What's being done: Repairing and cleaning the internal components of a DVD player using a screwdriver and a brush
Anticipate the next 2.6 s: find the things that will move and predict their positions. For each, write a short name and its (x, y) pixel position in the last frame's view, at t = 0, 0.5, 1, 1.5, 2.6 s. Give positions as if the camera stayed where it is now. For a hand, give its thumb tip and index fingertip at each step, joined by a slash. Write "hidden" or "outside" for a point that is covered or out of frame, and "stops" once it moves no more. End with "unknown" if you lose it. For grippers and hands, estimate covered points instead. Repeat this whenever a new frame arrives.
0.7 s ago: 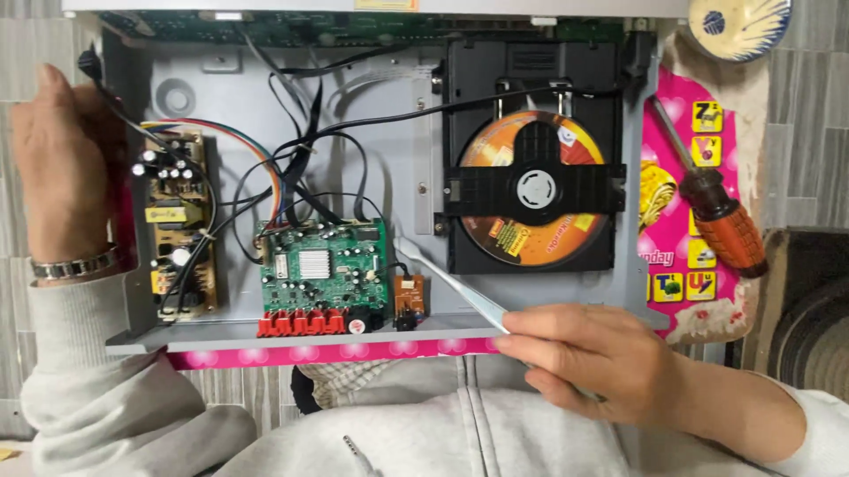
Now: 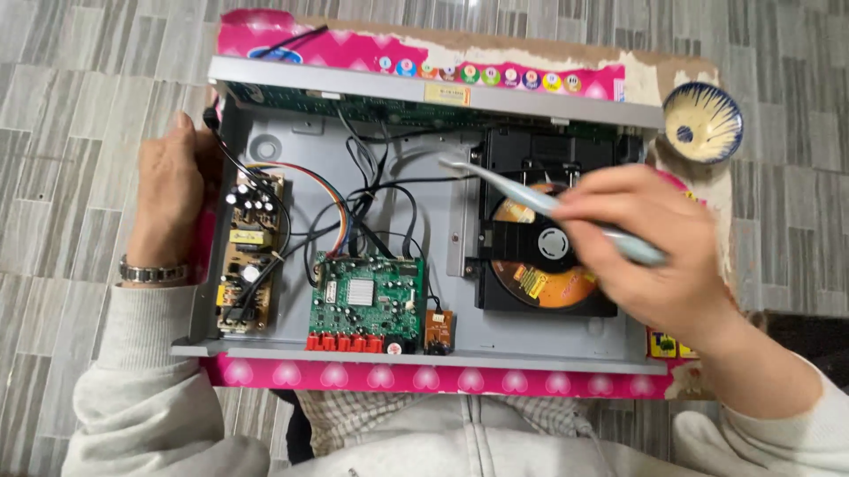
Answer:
light blue toothbrush: (554, 208) (530, 138) (562, 129) (570, 127) (469, 165)
left hand: (183, 119)/(225, 156) (181, 117)/(220, 164) (179, 118)/(223, 166) (179, 120)/(220, 165) (177, 123)/(217, 138)
right hand: (573, 234)/(564, 215) (558, 157)/(543, 137) (593, 152)/(587, 120) (605, 127)/(601, 109) (512, 174)/(500, 147)

